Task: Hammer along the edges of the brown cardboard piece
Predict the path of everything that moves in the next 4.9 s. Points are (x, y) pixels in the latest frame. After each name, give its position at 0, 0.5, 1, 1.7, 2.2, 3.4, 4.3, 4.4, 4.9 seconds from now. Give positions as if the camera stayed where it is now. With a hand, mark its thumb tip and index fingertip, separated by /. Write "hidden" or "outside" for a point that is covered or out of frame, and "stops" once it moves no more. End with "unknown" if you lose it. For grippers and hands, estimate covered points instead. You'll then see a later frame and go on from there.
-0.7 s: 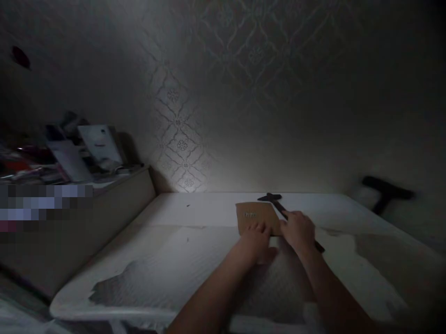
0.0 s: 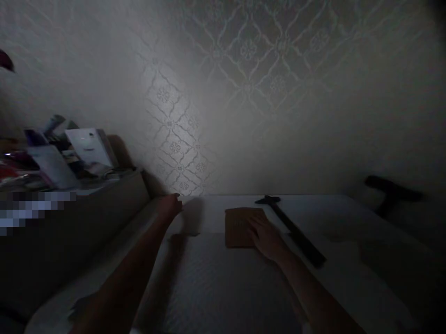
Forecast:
dark hammer: (289, 225) (289, 225) (289, 225) (289, 225) (289, 225) (289, 225) (286, 214) (284, 213) (261, 212)
brown cardboard piece: (245, 228) (246, 227) (246, 227) (247, 228) (247, 228) (247, 228) (247, 227) (247, 227) (241, 212)
left hand: (183, 203)/(182, 198) (186, 210)/(187, 210) (245, 203)/(243, 203) (254, 214)/(256, 216) unknown
right hand: (250, 228)/(246, 219) (249, 228)/(245, 220) (249, 227)/(243, 217) (257, 216)/(252, 215) (256, 219)/(252, 220) (260, 221)/(255, 222) (289, 218)/(290, 210) (288, 217)/(287, 211) (266, 220)/(260, 209)

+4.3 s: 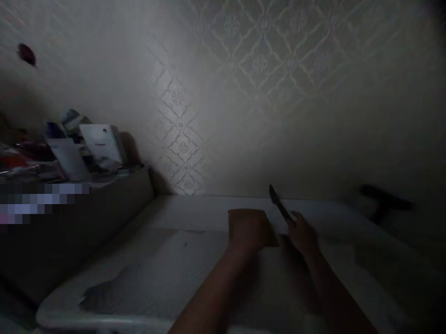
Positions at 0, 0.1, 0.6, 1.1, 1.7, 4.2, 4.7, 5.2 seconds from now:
dark hammer: (287, 216) (285, 216) (264, 212) stops
brown cardboard piece: (250, 226) (250, 227) (244, 213) stops
left hand: (264, 229)/(259, 230) (272, 246)/(263, 240) (265, 233)/(253, 217) stops
right hand: (290, 221)/(290, 213) (288, 220)/(287, 214) (268, 221)/(262, 211) (267, 223)/(260, 212) stops

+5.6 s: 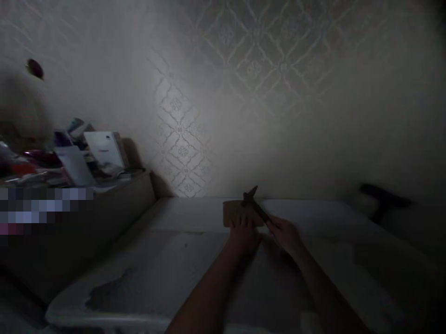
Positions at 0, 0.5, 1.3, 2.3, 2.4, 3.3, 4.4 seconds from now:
dark hammer: (262, 213) (257, 213) (252, 214) stops
right hand: (267, 221)/(260, 216) (262, 222)/(255, 213) (257, 221)/(251, 212) stops

